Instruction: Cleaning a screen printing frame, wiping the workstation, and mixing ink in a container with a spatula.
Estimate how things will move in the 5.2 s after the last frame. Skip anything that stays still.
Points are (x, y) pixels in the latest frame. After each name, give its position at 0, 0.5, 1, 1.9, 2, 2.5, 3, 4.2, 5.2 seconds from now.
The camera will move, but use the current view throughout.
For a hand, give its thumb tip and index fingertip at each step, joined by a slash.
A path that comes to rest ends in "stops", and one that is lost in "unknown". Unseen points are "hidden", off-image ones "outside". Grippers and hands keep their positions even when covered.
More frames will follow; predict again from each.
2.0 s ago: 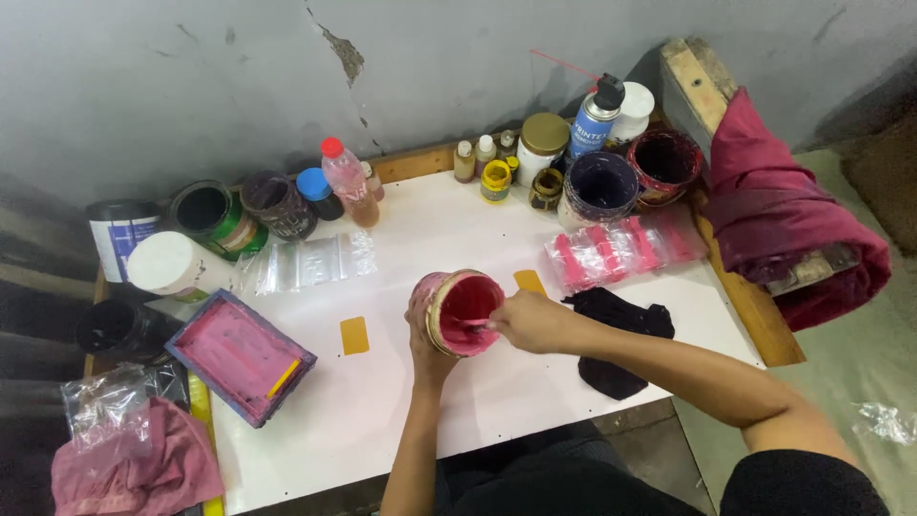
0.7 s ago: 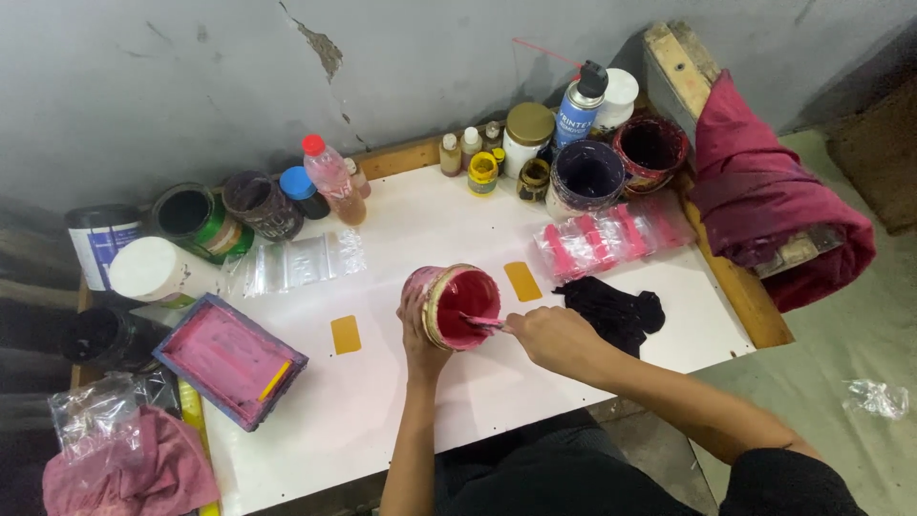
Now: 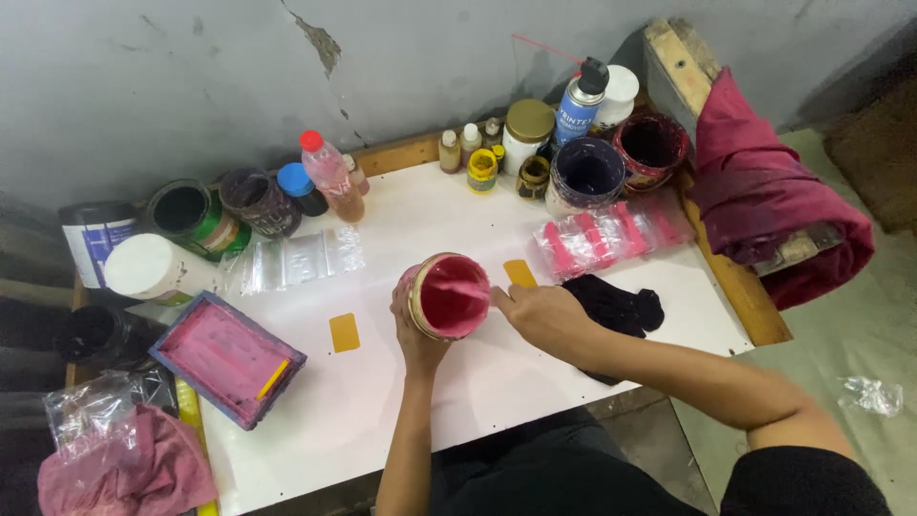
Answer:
pink ink container: (446, 295) (471, 275) (475, 281) (477, 271) (476, 271) (480, 270) (481, 275) (456, 288) (461, 283)
green-handled spatula: (473, 291) (492, 287) (494, 273) (509, 259) (508, 273) (510, 267) (515, 279) (481, 296) (494, 269)
left hand: (462, 300)/(412, 279) (475, 313)/(446, 242) (457, 311)/(462, 245) (455, 305)/(458, 237) (456, 304)/(458, 237) (457, 302)/(463, 236) (463, 297)/(469, 243) (475, 315)/(433, 260) (469, 301)/(451, 256)
right hand: (513, 305)/(507, 302) (522, 297)/(515, 301) (520, 282)/(512, 282) (544, 272)/(530, 265) (535, 282)/(526, 280) (531, 271)/(529, 269) (543, 287)/(537, 287) (518, 310)/(499, 304) (527, 285)/(511, 271)

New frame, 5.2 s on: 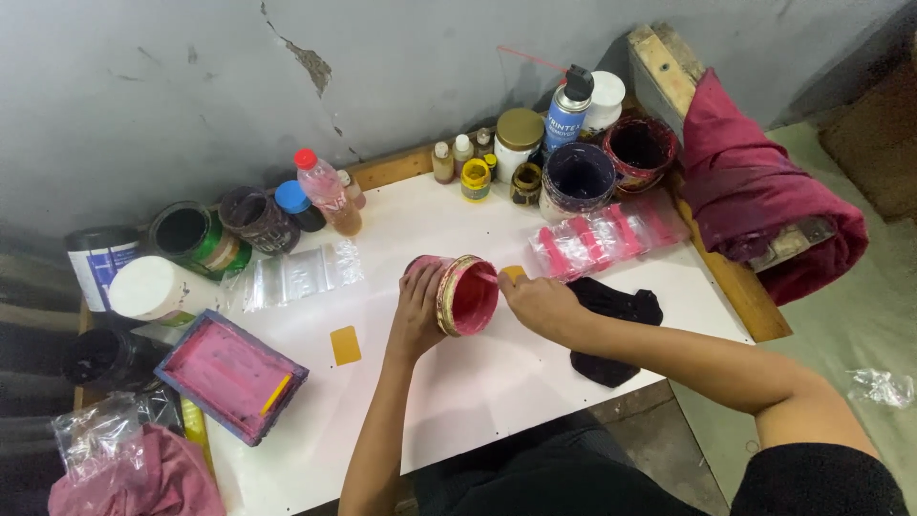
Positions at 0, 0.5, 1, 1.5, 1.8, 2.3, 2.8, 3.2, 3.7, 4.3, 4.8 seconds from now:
pink ink container: (457, 294) (454, 291) (449, 296) (428, 301) (430, 304) (441, 297) (445, 293) (441, 298) (446, 298) (453, 299) (445, 293)
green-handled spatula: (490, 278) (487, 295) (481, 322) (448, 328) (454, 296) (468, 289) (474, 300) (472, 318) (479, 291) (484, 309) (463, 322)
left hand: (467, 311)/(446, 267) (460, 303)/(442, 266) (448, 305)/(433, 282) (448, 314)/(405, 283) (451, 320)/(402, 285) (465, 318)/(420, 277) (465, 312)/(421, 277) (454, 307)/(415, 290) (457, 307)/(419, 290) (458, 309)/(433, 288) (457, 325)/(410, 288)
right hand: (523, 293)/(507, 280) (517, 309)/(510, 301) (496, 327)/(497, 344) (467, 335)/(471, 347) (493, 306)/(477, 297) (502, 308)/(492, 298) (503, 316)/(497, 309) (494, 321)/(490, 332) (513, 305)/(501, 292) (515, 323)/(506, 313) (494, 334)/(483, 328)

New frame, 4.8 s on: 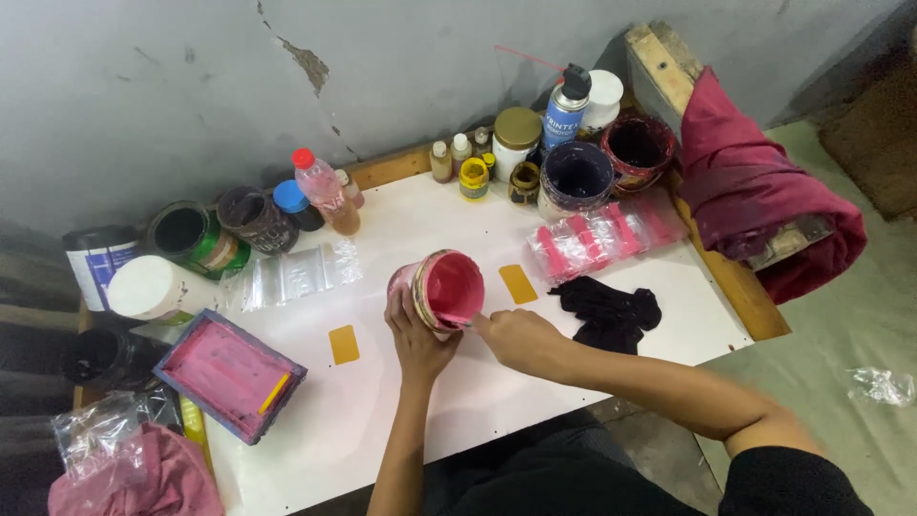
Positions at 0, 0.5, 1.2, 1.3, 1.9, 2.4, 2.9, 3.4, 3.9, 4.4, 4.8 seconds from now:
green-handled spatula: (461, 320) (482, 271) (498, 291) (499, 274) (484, 290) (479, 298) (462, 316) (468, 307) (484, 286) (492, 280) (490, 309)
left hand: (456, 324)/(408, 286) (475, 317)/(433, 271) (464, 314)/(424, 272) (463, 314)/(423, 273) (463, 318)/(422, 273) (456, 309)/(432, 275) (443, 296)/(405, 282) (466, 319)/(419, 275) (457, 306)/(435, 273) (461, 305)/(448, 272) (460, 302)/(447, 276)
right hand: (492, 332)/(481, 326) (520, 288)/(503, 269) (533, 292)/(518, 288) (540, 281)/(523, 271) (521, 300)/(506, 290) (516, 308)/(501, 300) (487, 318)/(474, 326) (510, 314)/(493, 309) (525, 303)/(501, 288) (536, 288)/(508, 278) (508, 320)/(502, 319)

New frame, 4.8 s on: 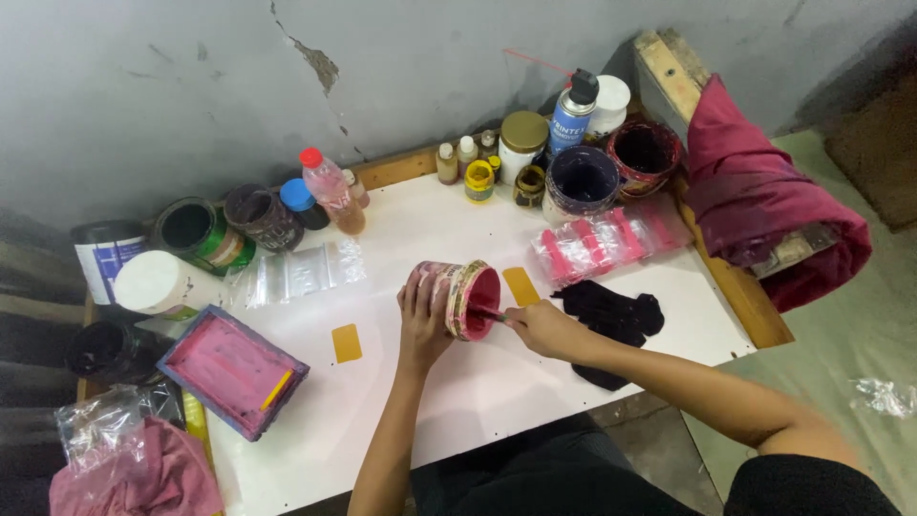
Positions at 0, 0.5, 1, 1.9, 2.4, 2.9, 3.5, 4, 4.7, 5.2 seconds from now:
pink ink container: (458, 300) (431, 300) (422, 291) (425, 290) (418, 291) (418, 282) (444, 294) (448, 296) (419, 269) (409, 196)
green-handled spatula: (491, 314) (465, 315) (464, 325) (476, 318) (489, 296) (485, 321) (495, 288) (486, 317) (445, 176) (445, 176)
black cloth: (612, 317) (612, 317) (612, 317) (612, 317) (612, 317) (612, 317) (612, 317) (612, 317) (612, 317) (565, 328)
left hand: (462, 306)/(450, 280) (448, 309)/(403, 293) (456, 305)/(387, 279) (456, 305)/(392, 283) (453, 300)/(385, 279) (455, 304)/(386, 275) (467, 313)/(411, 279) (465, 310)/(423, 279) (467, 287)/(397, 251) (410, 244)/(374, 235)
right hand: (509, 325)/(503, 323) (490, 326)/(475, 318) (522, 352)/(500, 340) (525, 337)/(514, 346) (547, 326)/(534, 313) (566, 359)/(520, 336) (538, 303)/(531, 299) (525, 319)/(514, 323) (551, 263)/(545, 271) (534, 364)/(539, 318)

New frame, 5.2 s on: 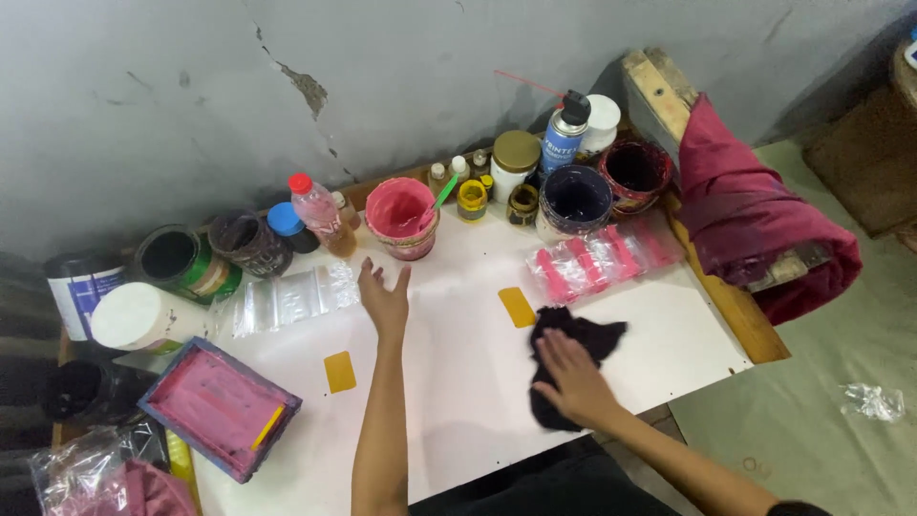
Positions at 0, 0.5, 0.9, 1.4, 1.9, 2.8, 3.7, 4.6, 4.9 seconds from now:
black cloth: (575, 363) (438, 293) (467, 355) (493, 369) (485, 393) (488, 336) (484, 297) (487, 266) (522, 321)
left hand: (405, 267)/(367, 258) (403, 355)/(389, 345) (440, 352)/(429, 330) (474, 397)/(477, 379) (466, 388)/(469, 375) (424, 383)/(405, 378) (390, 407)/(403, 392) (407, 395)/(401, 389) (408, 392)/(403, 389)
right hand: (534, 386)/(539, 339) (399, 324)/(407, 283) (474, 390)/(456, 375) (487, 366)/(485, 367) (484, 378)/(498, 389) (449, 365)/(441, 337) (450, 303)/(441, 285) (455, 271)/(451, 252) (488, 332)/(484, 309)

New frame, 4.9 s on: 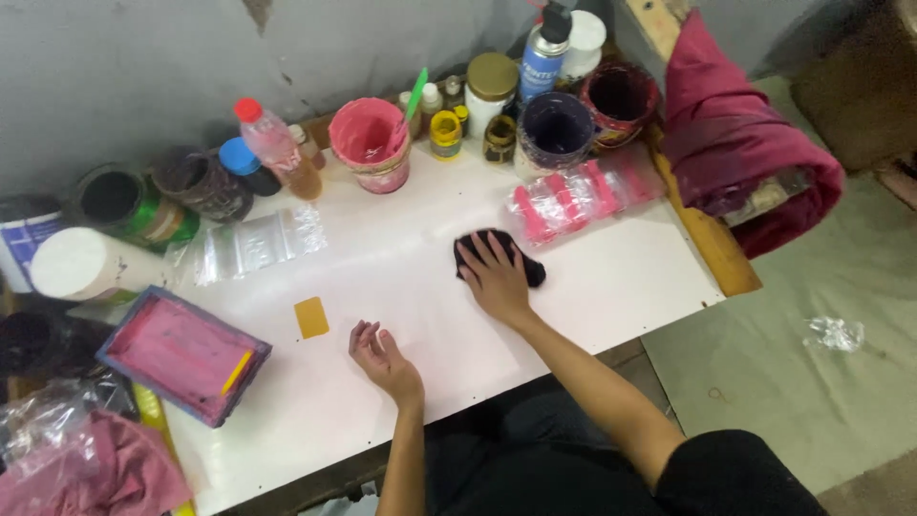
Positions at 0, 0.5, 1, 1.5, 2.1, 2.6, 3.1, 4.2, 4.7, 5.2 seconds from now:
black cloth: (497, 258) (641, 266) (504, 324) (621, 261) stops
left hand: (382, 332)/(376, 329) (382, 331)/(377, 329) (380, 331)/(377, 329) (384, 329)/(386, 326) (314, 289)/(312, 284) (314, 282)/(312, 279) (307, 246)/(297, 236) (295, 242)/(284, 251) (277, 240)/(270, 249) (305, 229)/(296, 228)
right hand: (463, 271)/(459, 248) (610, 250)/(621, 232) (474, 352)/(461, 330) (567, 242)/(573, 236) (359, 268)/(354, 263) (308, 242)/(307, 233) (305, 232)/(306, 231) (324, 212)/(310, 202) (324, 229)/(307, 226) (315, 227)/(323, 228)

